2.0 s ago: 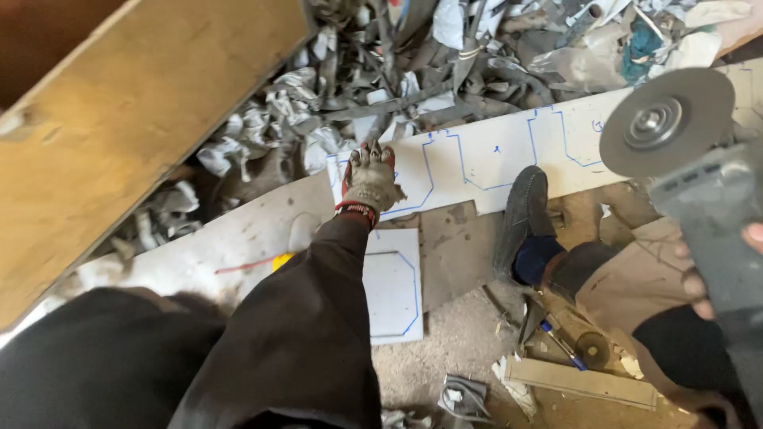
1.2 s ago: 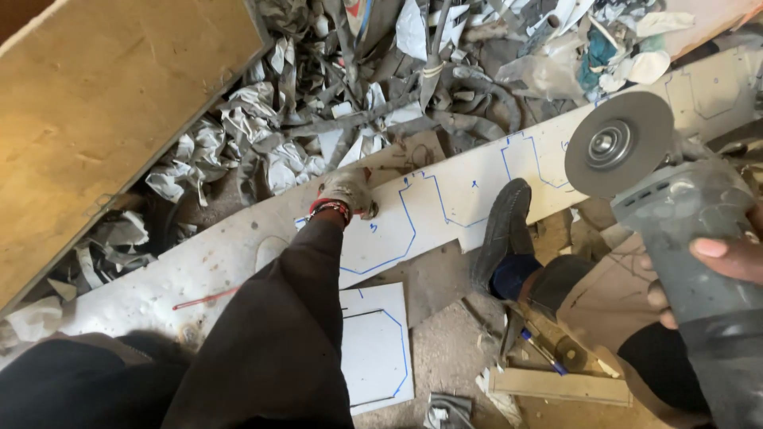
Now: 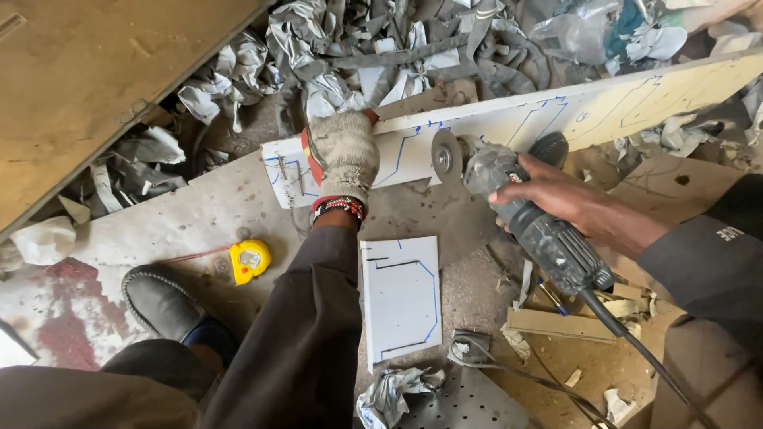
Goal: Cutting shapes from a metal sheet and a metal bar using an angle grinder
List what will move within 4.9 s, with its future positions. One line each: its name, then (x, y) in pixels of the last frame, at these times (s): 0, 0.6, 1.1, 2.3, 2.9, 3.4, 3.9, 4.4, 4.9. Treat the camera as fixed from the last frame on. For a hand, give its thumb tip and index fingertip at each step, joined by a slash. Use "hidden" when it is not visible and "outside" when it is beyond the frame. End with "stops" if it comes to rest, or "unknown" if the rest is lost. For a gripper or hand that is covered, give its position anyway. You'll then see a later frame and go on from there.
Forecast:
angle grinder: (527, 214) (528, 208) (528, 204) (525, 184) (523, 190) (520, 181) (519, 183) (519, 180) (540, 148)
left hand: (373, 130)/(362, 127) (372, 137)/(363, 135) (370, 135)/(365, 134) (376, 119)/(374, 140) (365, 132)/(357, 119) (386, 150)/(374, 122) (362, 162)/(372, 136) (362, 162)/(372, 139) (368, 130)/(369, 141)
right hand: (501, 202)/(510, 170) (495, 193)/(509, 153) (495, 189)/(501, 154) (489, 173)/(513, 137) (502, 169)/(531, 130) (487, 169)/(519, 127) (483, 165)/(519, 119) (484, 166)/(520, 120) (510, 113)/(545, 76)

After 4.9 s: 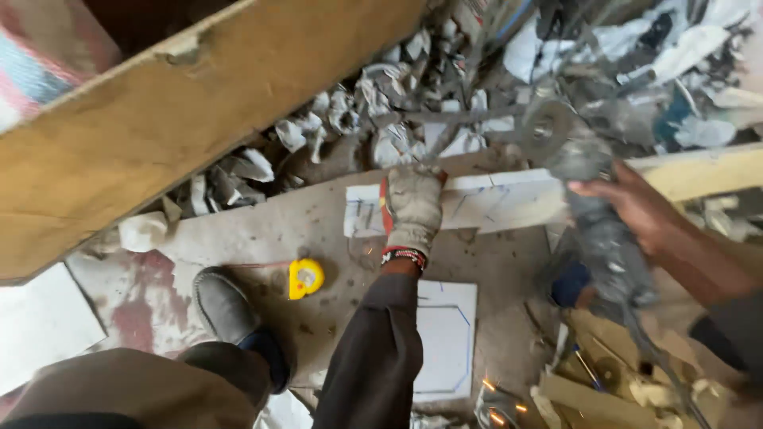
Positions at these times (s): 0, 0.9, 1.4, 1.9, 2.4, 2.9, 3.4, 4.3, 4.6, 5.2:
angle grinder: (598, 214) (574, 252) (552, 250) (550, 248) (549, 247) (546, 249) (547, 256) (538, 248) (538, 247) (549, 252)
long white metal sheet with blue outlines: (558, 194) (566, 175) (555, 176) stops
left hand: (434, 176)/(432, 185) (423, 198)/(437, 162) (422, 192)/(440, 169) (423, 188)/(439, 169) (436, 179)/(426, 175) (419, 188)/(440, 173) (423, 190)/(437, 168) (445, 174)/(425, 171) stops
right hand: (575, 180)/(607, 153) (547, 232)/(572, 193) (525, 235)/(551, 198) (520, 229)/(551, 194) (518, 228)/(549, 195) (516, 227)/(549, 196) (525, 212)/(531, 207) (494, 232)/(528, 197) (505, 230)/(536, 193) (534, 232)/(549, 201)

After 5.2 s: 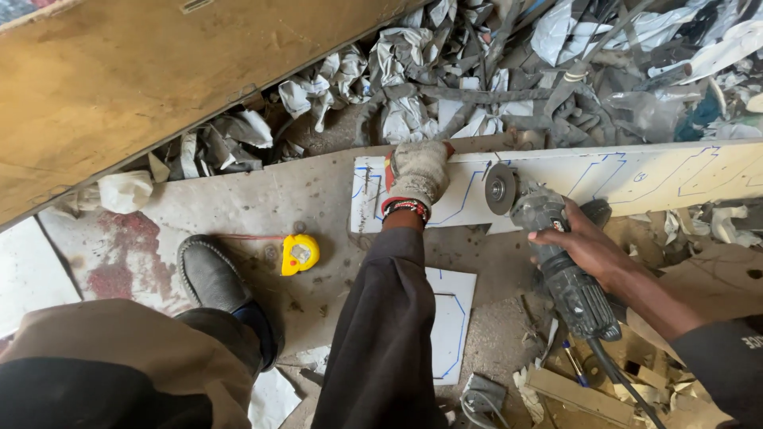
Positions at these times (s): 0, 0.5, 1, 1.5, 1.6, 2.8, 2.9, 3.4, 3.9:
long white metal sheet with blue outlines: (578, 179) (569, 182) (567, 180) (563, 179) stops
left hand: (451, 161)/(439, 158) (426, 189)/(414, 166) (421, 181)/(422, 170) (421, 181)/(420, 171) (421, 180)/(420, 171) (431, 179)/(421, 170) (433, 173)/(420, 168) (434, 179)/(417, 170) (431, 182)/(418, 170)
right hand: (545, 231)/(564, 199) (542, 242)/(572, 204) (534, 239)/(562, 202) (534, 234)/(559, 200) (533, 232)/(558, 199) (529, 229)/(547, 201) (518, 235)/(544, 207) (526, 235)/(534, 203) (520, 231)/(549, 195)

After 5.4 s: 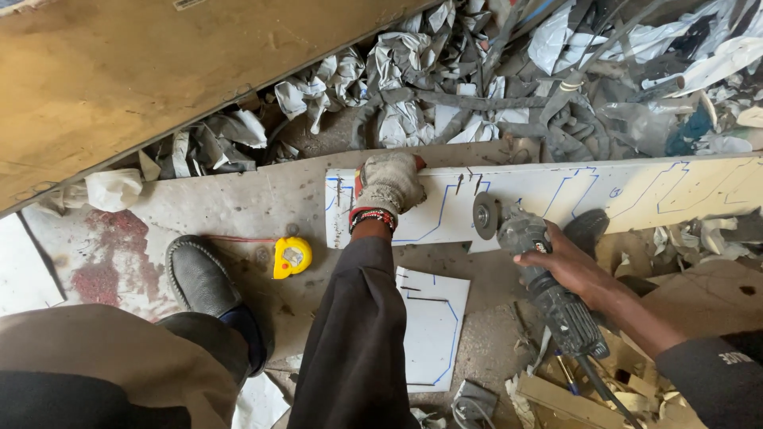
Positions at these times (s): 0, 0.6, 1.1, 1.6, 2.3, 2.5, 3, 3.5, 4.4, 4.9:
angle grinder: (545, 276) (547, 280) (547, 282) (541, 288) (539, 291) (538, 290) (539, 289) (540, 288) (541, 284) (543, 276)
right hand: (519, 249)/(547, 217) (536, 257)/(550, 230) (529, 260)/(546, 235) (523, 268)/(542, 241) (514, 273)/(538, 239) (515, 270)/(539, 242) (514, 268)/(538, 241) (514, 271)/(540, 241) (514, 269)/(541, 244) (513, 256)/(539, 233)

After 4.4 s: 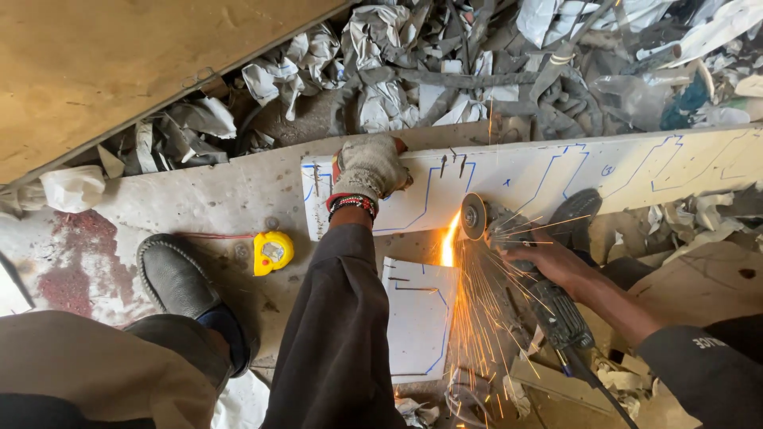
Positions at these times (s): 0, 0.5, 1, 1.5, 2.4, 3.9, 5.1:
angle grinder: (532, 272) (533, 264) (539, 259) (533, 263) (540, 257) (537, 258) (532, 267)
left hand: (402, 171)/(397, 162) (404, 174)/(400, 164) (406, 177)/(405, 163) (406, 182)/(385, 176) (413, 176)/(400, 165) stops
right hand: (503, 258)/(532, 230) (502, 245)/(529, 219) (515, 227)/(511, 215) (490, 247)/(520, 213) (504, 245)/(519, 216) (521, 237)/(546, 210) (509, 252)/(522, 222)

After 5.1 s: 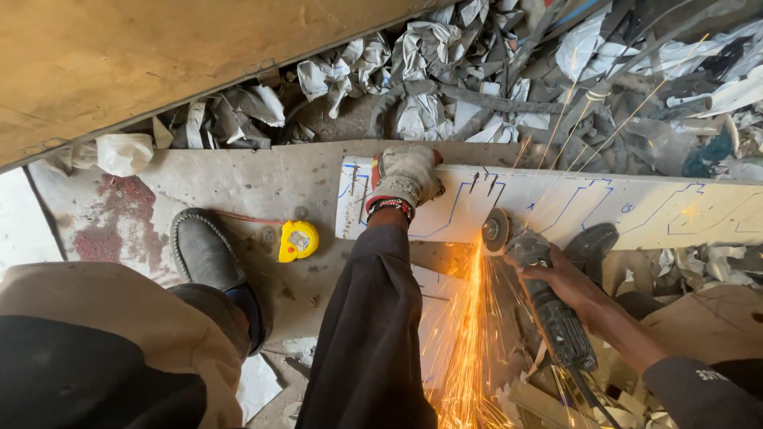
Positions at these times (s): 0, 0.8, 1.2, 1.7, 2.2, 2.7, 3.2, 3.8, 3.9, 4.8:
angle grinder: (545, 290) (542, 296) (542, 297) (541, 301) (540, 301) (539, 301) (539, 303) (546, 296) (544, 289) (519, 289)
left hand: (433, 181)/(433, 173) (440, 182)/(434, 172) (433, 181)/(435, 174) (433, 180)/(434, 173) (434, 182)/(432, 176) (434, 183)/(429, 175) (440, 176)/(431, 172) (440, 174)/(433, 164) (440, 176)/(434, 164) (409, 173)/(411, 163)
right hand: (524, 272)/(539, 245) (501, 279)/(540, 253) (514, 278)/(536, 254) (515, 282)/(549, 257) (514, 286)/(541, 262) (525, 282)/(545, 261) (508, 283)/(541, 259) (521, 271)/(553, 251) (524, 266)/(554, 245) (496, 277)/(518, 243)

